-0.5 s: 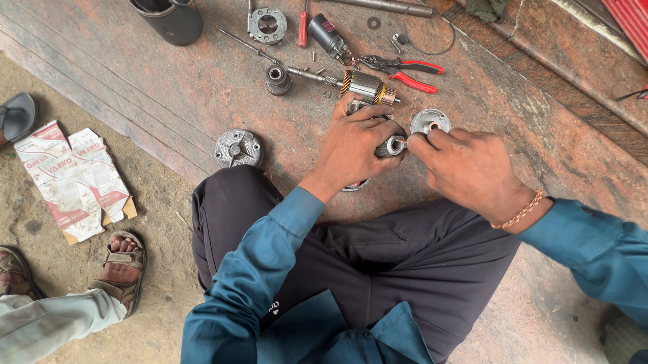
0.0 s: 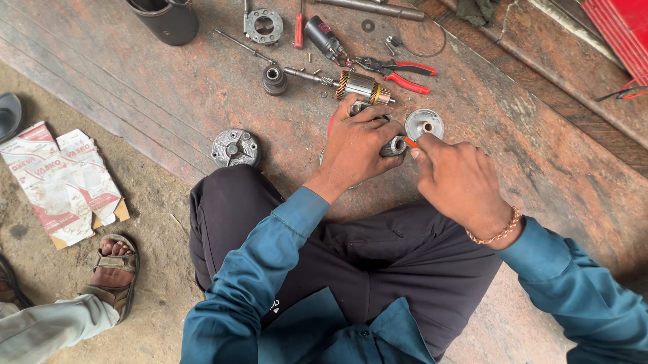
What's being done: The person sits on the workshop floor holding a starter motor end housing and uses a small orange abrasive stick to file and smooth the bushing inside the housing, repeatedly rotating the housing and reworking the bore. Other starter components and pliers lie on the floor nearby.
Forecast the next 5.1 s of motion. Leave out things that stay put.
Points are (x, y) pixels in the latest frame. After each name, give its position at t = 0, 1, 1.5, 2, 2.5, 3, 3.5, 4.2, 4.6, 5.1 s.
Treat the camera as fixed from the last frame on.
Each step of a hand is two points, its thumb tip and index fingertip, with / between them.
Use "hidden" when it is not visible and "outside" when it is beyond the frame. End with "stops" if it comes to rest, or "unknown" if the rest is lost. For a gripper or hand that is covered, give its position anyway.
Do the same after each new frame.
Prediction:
metal starter motor end housing: (392, 147) (395, 151) (389, 147) (377, 138) (367, 147) (361, 157) (357, 158) (358, 156) stops
small orange abrasive stick: (412, 144) (418, 153) (406, 151) (400, 135) (397, 133) (391, 155) (371, 154) stops
left hand: (398, 159)/(398, 131) (400, 165)/(404, 138) (400, 157)/(398, 133) (391, 145)/(381, 122) (375, 162)/(381, 129) (367, 166)/(369, 135) stops
right hand: (419, 156)/(425, 153) (420, 163)/(424, 163) (409, 161)/(417, 157) (403, 143)/(412, 142) (400, 140)/(410, 142) (393, 161)/(407, 164) (374, 161)/(386, 161) (390, 164)/(385, 154) (377, 165)/(381, 160) (384, 164)/(379, 151)

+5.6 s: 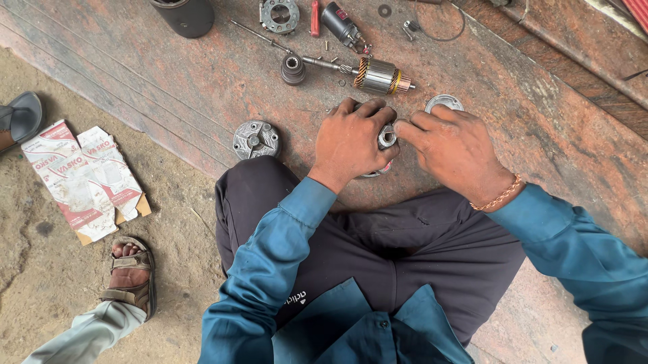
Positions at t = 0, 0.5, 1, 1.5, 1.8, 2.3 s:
right hand: (421, 143)/(404, 131) (419, 137)/(420, 127) (419, 140)/(402, 125) (420, 146)/(410, 131) (418, 142)/(404, 127) (415, 150)/(411, 137)

